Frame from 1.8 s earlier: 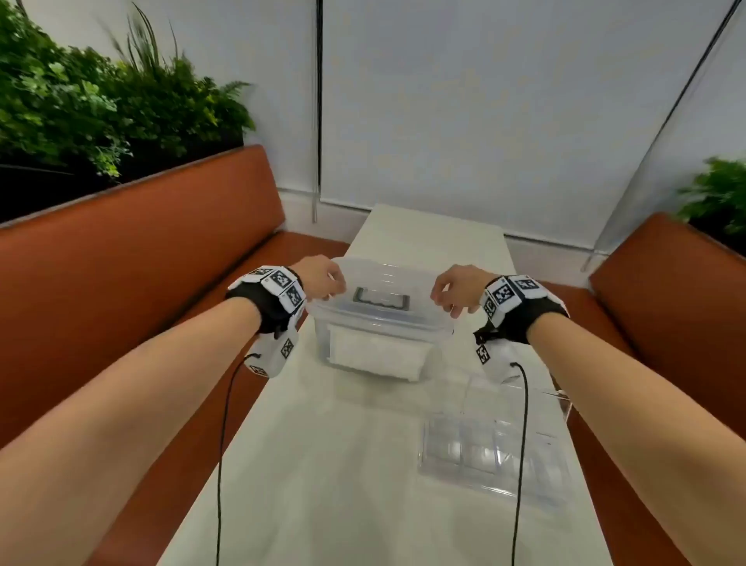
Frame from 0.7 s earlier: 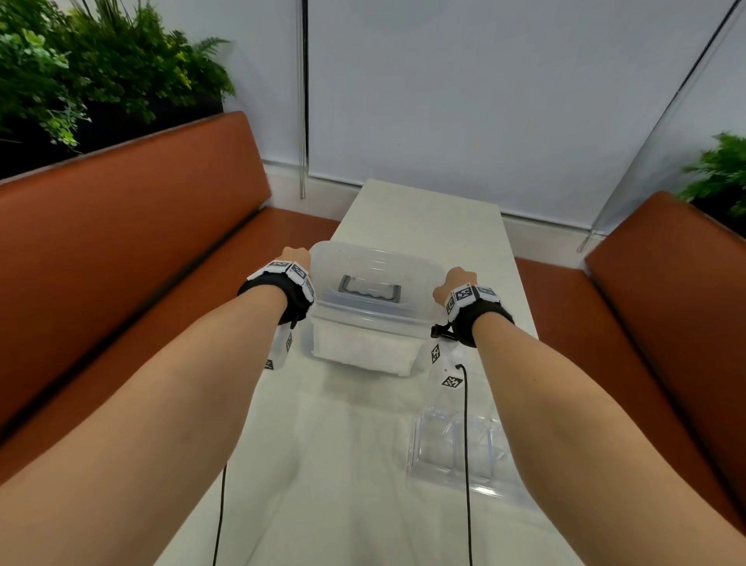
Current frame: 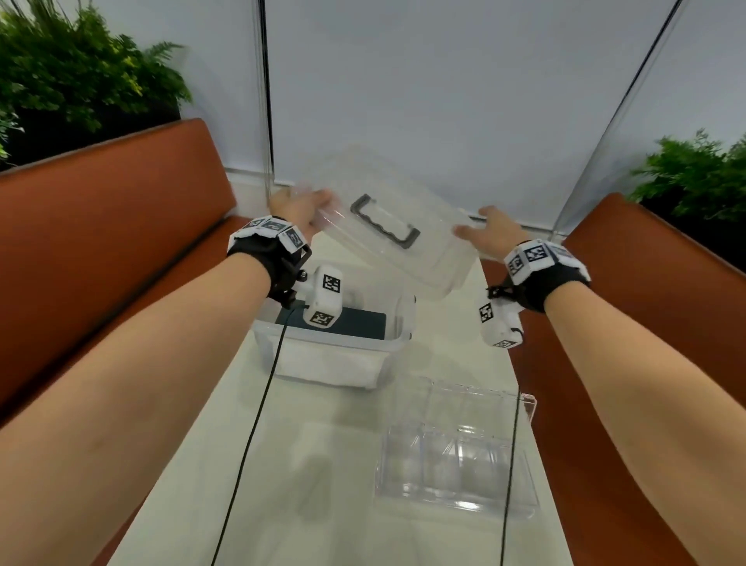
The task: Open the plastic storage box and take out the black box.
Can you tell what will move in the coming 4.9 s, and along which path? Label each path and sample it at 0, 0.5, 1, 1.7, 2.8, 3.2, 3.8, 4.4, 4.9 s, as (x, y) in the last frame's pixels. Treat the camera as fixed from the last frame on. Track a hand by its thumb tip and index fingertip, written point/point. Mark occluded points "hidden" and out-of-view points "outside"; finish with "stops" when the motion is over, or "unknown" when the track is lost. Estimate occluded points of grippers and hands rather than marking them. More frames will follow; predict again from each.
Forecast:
clear plastic lid with grey handle: (386, 222) (489, 247) (460, 340) (447, 356) stops
black cardboard box with hinged lid: (344, 323) (344, 323) (344, 323) (344, 323) (344, 323) (344, 323) (325, 318) (328, 304) (333, 265)
left hand: (330, 199)/(316, 192) (402, 232)/(397, 236) (414, 319)/(398, 297) (415, 316)/(403, 301) (259, 299)/(255, 294) (263, 294)/(258, 292) stops
right hand: (453, 227)/(480, 213) (537, 268)/(538, 265) (501, 357)/(516, 366) (515, 359)/(503, 345) (372, 322)/(378, 319) (364, 322)/(377, 323) (361, 319)/(373, 314) (344, 290)/(372, 281) (338, 231)/(381, 213)

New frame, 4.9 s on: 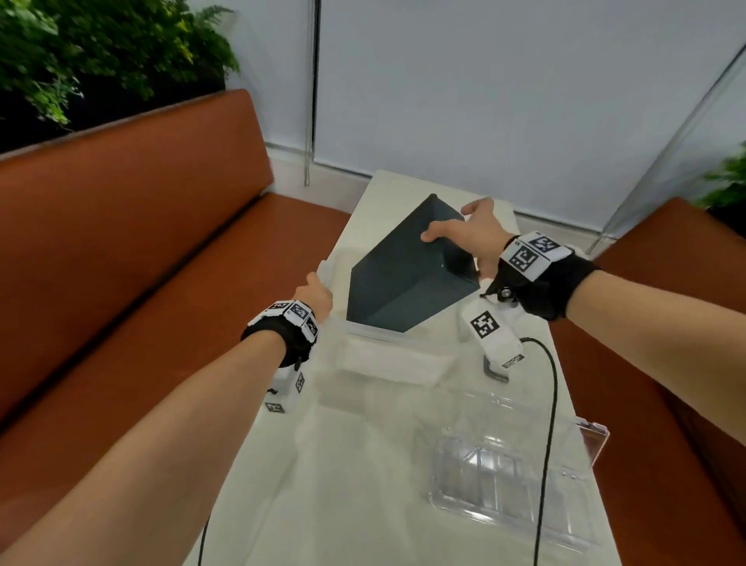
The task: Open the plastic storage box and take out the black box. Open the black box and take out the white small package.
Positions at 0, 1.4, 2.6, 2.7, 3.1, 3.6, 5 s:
black cardboard box with hinged lid: (410, 268) (337, 499) (343, 533) (343, 523) (335, 528) (333, 497) (332, 481)
left hand: (324, 291)/(314, 283) (286, 457)/(286, 436) (283, 501)/(268, 511) (283, 489)/(267, 499) (278, 466)/(260, 464) (289, 360)/(278, 365) (271, 413)/(274, 388)
right hand: (419, 232)/(461, 215) (371, 497)/(403, 479) outside/(407, 564) (405, 556)/(404, 552) (413, 516)/(416, 521) (414, 388)/(432, 365) (412, 430)/(415, 430)

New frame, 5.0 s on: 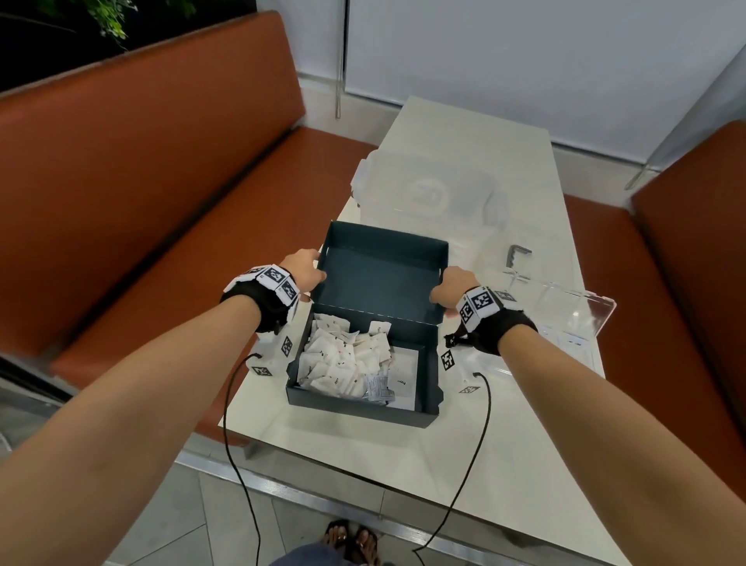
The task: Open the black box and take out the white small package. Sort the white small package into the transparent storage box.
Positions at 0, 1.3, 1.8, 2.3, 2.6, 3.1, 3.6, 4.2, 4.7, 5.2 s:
bunch of small white packets: hidden hidden hidden hidden (367, 337) (390, 325) (425, 300) (440, 303) (447, 285) (458, 283)
small white packet with green print: hidden hidden hidden hidden hidden hidden hidden (483, 269) (504, 284) (496, 294)
left hand: (322, 276)/(323, 261) (308, 328)/(306, 320) (303, 329)/(307, 315) (303, 329)/(309, 313) (305, 328)/(308, 313) (307, 328)/(311, 310) (344, 265)/(342, 255) (463, 302)/(472, 294) (471, 275)/(466, 276) (485, 292)/(471, 276)
right hand: (440, 291)/(442, 293) (360, 362)/(372, 342) (369, 343)/(375, 339) (351, 352)/(351, 344) (374, 331)/(368, 329) (403, 309)/(406, 316) (439, 292)/(435, 290) (464, 271)/(461, 266) (513, 294)/(501, 280) (503, 281)/(499, 273)

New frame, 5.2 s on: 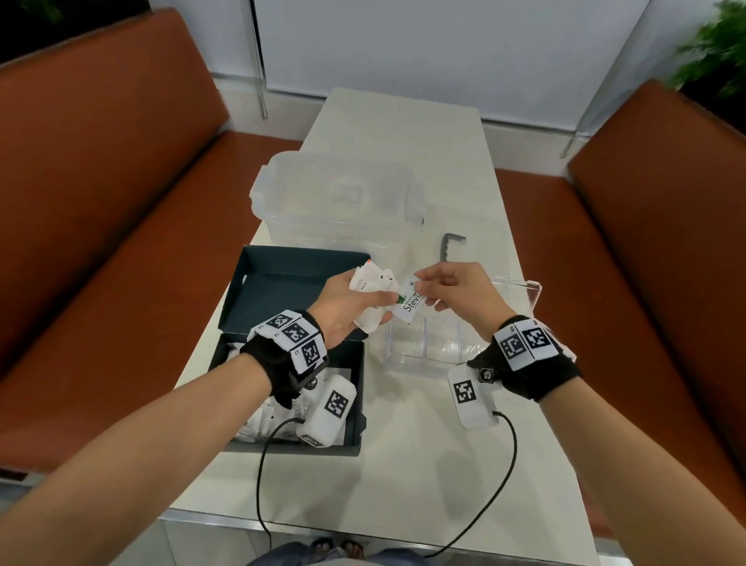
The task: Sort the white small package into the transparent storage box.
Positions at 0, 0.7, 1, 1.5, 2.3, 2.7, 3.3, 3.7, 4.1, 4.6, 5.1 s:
bunch of small white packets: (372, 292) (352, 301) (352, 305) (358, 312) (388, 296) (390, 302) (384, 308) (385, 305) (396, 302) (415, 302) (427, 308)
small white packet with green print: (408, 301) (403, 346) (398, 347) (406, 353) stops
small white packet: hidden hidden hidden hidden (480, 301) (460, 322) (435, 349) (434, 349) (441, 353) stops
small white packet: hidden hidden hidden hidden hidden hidden hidden hidden hidden (445, 312) (472, 321)
left hand: (399, 299)/(387, 282) (375, 307)/(364, 291) (375, 309)/(364, 296) (361, 292)/(371, 296) (406, 294)/(405, 291) (409, 299)/(407, 296) (401, 305)/(398, 301) (403, 299)/(400, 299) (393, 298)/(409, 294) (434, 308)/(427, 294) (452, 329)/(441, 303)
right hand: (418, 283)/(416, 274) (415, 328)/(406, 323) (406, 339)/(404, 332) (386, 285)/(389, 290) (477, 302)/(468, 303) (450, 332)/(442, 327) (439, 351)/(432, 338) (434, 348)/(424, 333) (439, 293)/(429, 291) (445, 302)/(448, 293) (469, 304)/(463, 291)

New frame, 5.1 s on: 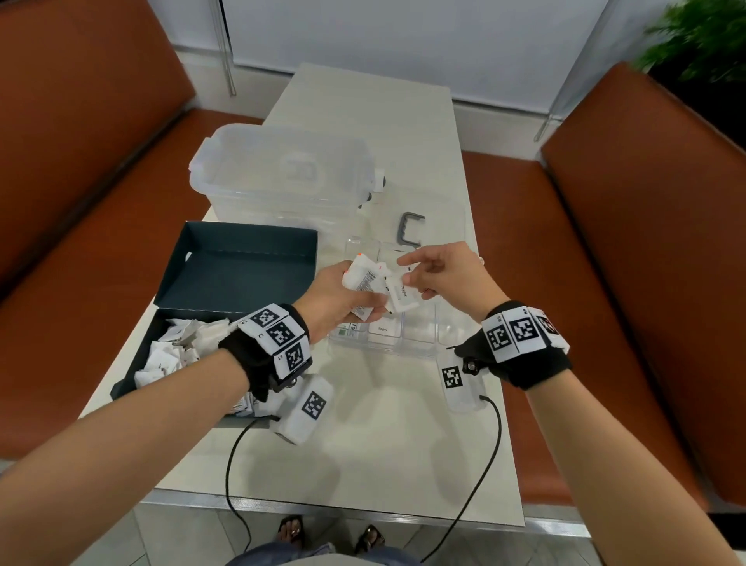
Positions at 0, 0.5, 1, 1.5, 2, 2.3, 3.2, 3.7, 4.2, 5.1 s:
bunch of small white packets: (364, 281) (368, 280) (370, 282) (361, 283) (356, 285) (359, 289) (380, 278) (416, 273) (353, 238) (309, 267)
small white packet: (402, 292) (401, 297) (402, 300) (414, 322) (414, 329) stops
small white packet with green print: hidden hidden hidden hidden hidden hidden (418, 287) (445, 293) (383, 284) (346, 313)
left hand: (387, 302)/(380, 277) (392, 293)/(387, 275) (391, 302)/(383, 284) (380, 302)/(371, 284) (375, 303)/(367, 285) (374, 277)/(378, 289) (391, 287)/(391, 274) (439, 293)/(431, 274) (379, 250)/(371, 236) (329, 257)/(329, 259)
right hand: (403, 277)/(399, 264) (399, 283)/(408, 288) (404, 283)/(406, 279) (424, 311)/(420, 316) (415, 326)/(415, 314) (416, 306)/(413, 296) (424, 295)/(429, 267) (453, 286)/(451, 271) (400, 271)/(394, 269) (350, 315)/(351, 304)

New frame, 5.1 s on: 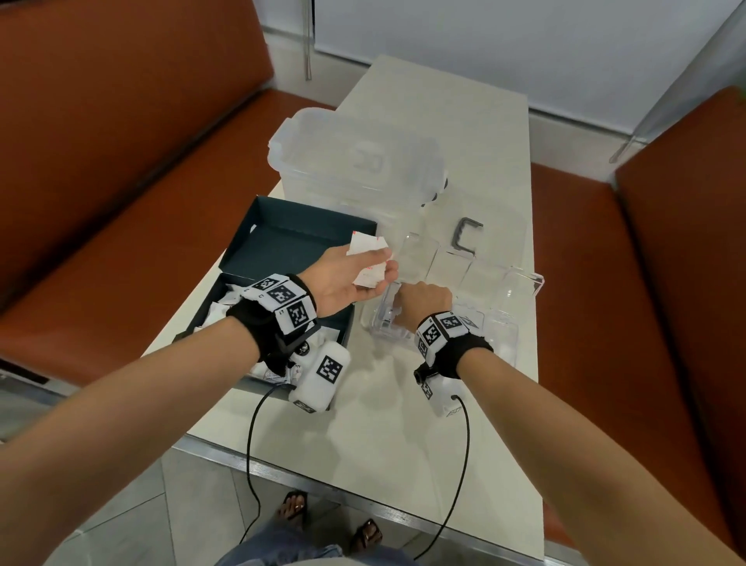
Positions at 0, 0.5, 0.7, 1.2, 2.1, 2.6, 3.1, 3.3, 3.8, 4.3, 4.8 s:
bunch of small white packets: (368, 257) (388, 270) (404, 275) (423, 279) (449, 273) (441, 279) (441, 280) (439, 281) (435, 284) (450, 289) (443, 292)
small white packet with green print: (390, 308) hidden hidden hidden (400, 321) (400, 321) (400, 321) (400, 321) (400, 321) hidden hidden
small white packet with red print: hidden hidden (440, 281) (454, 297) (526, 317) (494, 345) (495, 352) stops
left hand: (390, 251)/(389, 253) (385, 270)/(401, 263) (411, 274)/(422, 271) (433, 289)/(441, 274) (455, 283)/(461, 269) (449, 289)/(454, 273) (450, 289)/(454, 275) (448, 289)/(452, 275) (447, 290)/(446, 279) (459, 304)/(467, 286) (443, 299)/(461, 290)
right hand: (396, 311)/(398, 301) (413, 263)/(410, 251) (422, 281)/(431, 269) (453, 285)/(456, 279) (514, 321)/(513, 301) (492, 344)/(486, 336) (505, 346)/(496, 339) (502, 349)/(496, 342) (511, 343)/(504, 334) (482, 291)/(478, 290) (496, 297)/(489, 290)

